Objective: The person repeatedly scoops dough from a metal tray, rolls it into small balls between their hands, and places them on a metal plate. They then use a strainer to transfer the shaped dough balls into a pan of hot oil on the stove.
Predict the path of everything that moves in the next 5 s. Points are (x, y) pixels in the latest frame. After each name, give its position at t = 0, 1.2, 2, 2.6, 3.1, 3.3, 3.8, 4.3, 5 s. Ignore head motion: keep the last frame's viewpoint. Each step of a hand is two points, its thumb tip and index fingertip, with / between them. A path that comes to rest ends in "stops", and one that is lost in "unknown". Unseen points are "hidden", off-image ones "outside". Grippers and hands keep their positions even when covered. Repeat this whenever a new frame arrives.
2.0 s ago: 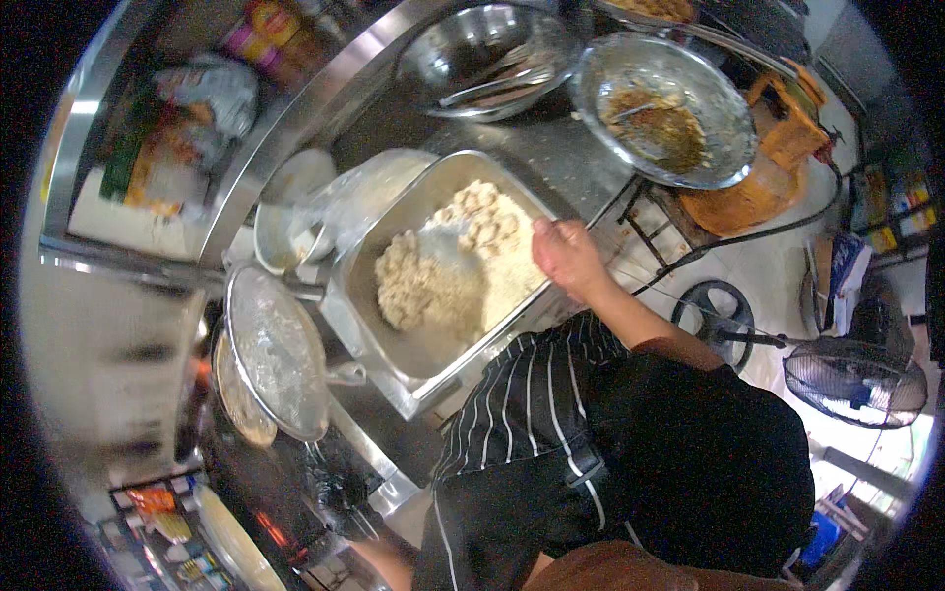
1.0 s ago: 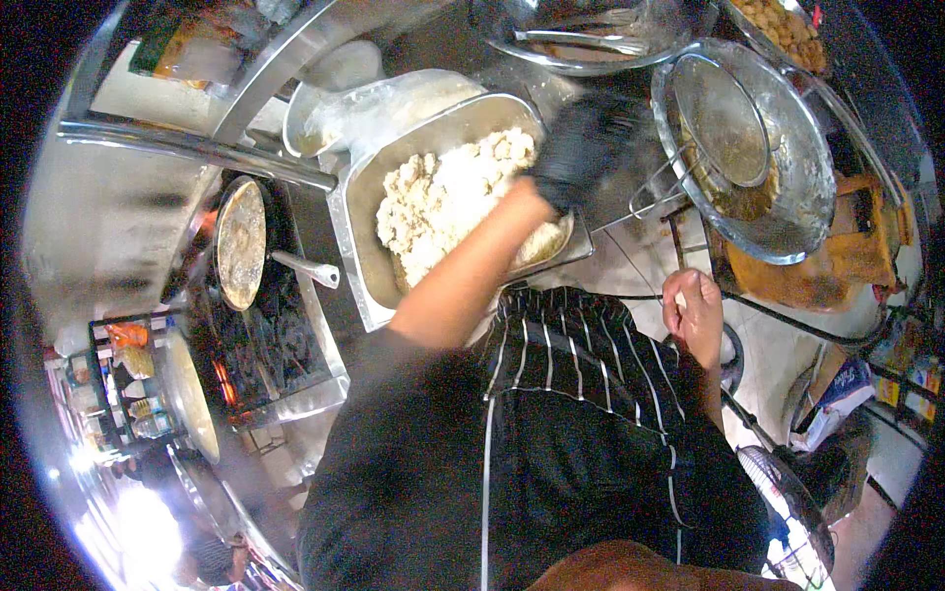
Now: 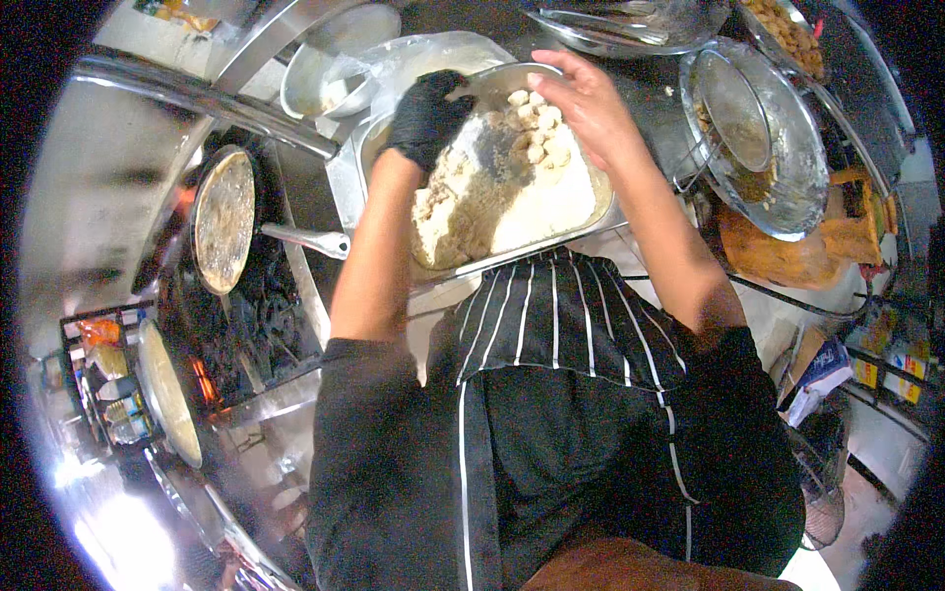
small dough ball: hidden (507, 187) (525, 169) (532, 160) (538, 152) (535, 150) (516, 101) hidden hidden
small dough ball: hidden (438, 193) (440, 199) (443, 199) (441, 198) (443, 198) (444, 201) (474, 188) (490, 180)
left hand: (465, 106)/(458, 85) (454, 202)/(454, 177) (431, 184)/(445, 162) (432, 183)/(449, 162) (461, 198)/(455, 167) (455, 199)/(451, 169) (437, 189)/(443, 169) (483, 199)/(467, 145) (491, 197)/(490, 164)
right hand: (529, 82)/(531, 66) (500, 175)/(488, 177) (528, 168)/(522, 154) (559, 113)/(556, 148) (537, 143)/(531, 138) (536, 144)/(529, 145) (510, 102)/(508, 89) (482, 189)/(472, 182) (496, 174)/(495, 169)

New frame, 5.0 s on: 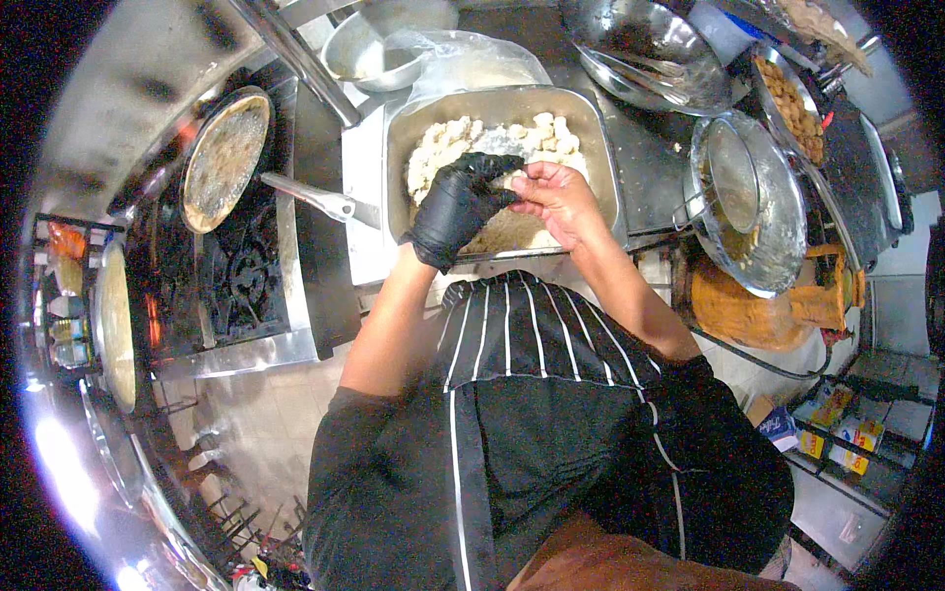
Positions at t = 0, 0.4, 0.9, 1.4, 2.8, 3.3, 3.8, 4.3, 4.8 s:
small dough ball: (511, 180) (517, 174) (515, 188) (521, 193) (574, 168) hidden hidden hidden hidden
left hand: (508, 195)/(516, 165) (502, 188)/(499, 170) (483, 189)/(491, 167) (490, 186)/(500, 167) (506, 128)/(515, 136) (497, 125)/(507, 135) (518, 232)/(516, 221) (509, 210)/(503, 208) (514, 161)/(513, 187)
right hand: (517, 177)/(516, 173) (523, 167)/(514, 164) (529, 171)/(511, 169) (528, 179)/(518, 172) (580, 161)/(573, 163) (595, 147)/(581, 169) (536, 245)/(533, 213) (529, 215)/(532, 205) (540, 152)/(545, 186)

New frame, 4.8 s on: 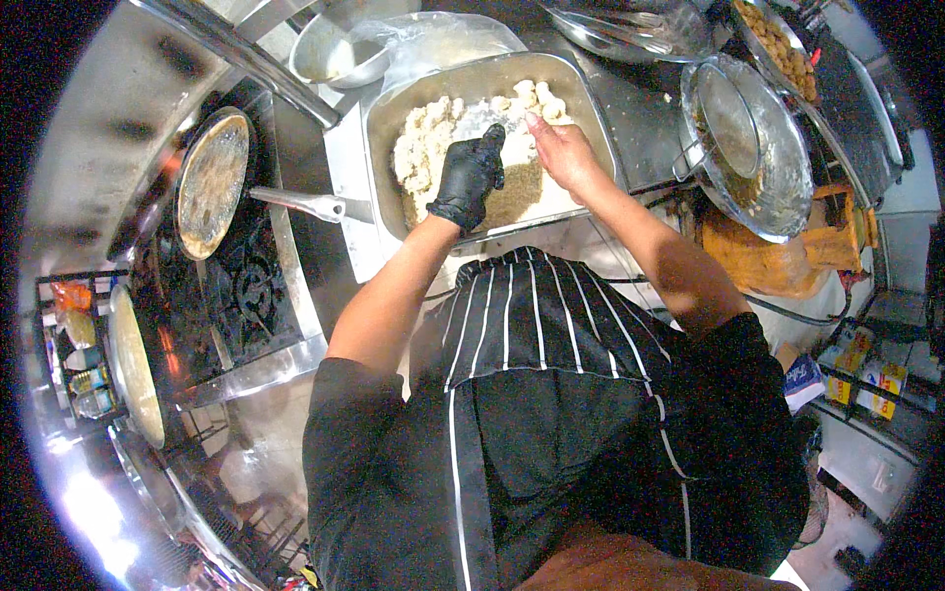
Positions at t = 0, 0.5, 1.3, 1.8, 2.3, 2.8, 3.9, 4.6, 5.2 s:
small dough ball: hidden (563, 148) (562, 148) (571, 154) (559, 138) (581, 139) hidden hidden hidden
left hand: (499, 134)/(502, 160) (482, 139)/(497, 134) (482, 128)/(493, 136) (476, 119)/(494, 138) (475, 108)/(495, 108) (451, 92)/(475, 116) (434, 188)/(432, 166) (458, 141)/(457, 120) (495, 184)/(503, 169)
right hand: (525, 121)/(536, 155) (549, 124)/(536, 134) (564, 110)/(553, 139) (573, 112)/(568, 141) (573, 105)/(556, 113) (599, 88)/(579, 123) (472, 216)/(461, 175) (489, 185)/(483, 181) (523, 119)/(534, 153)

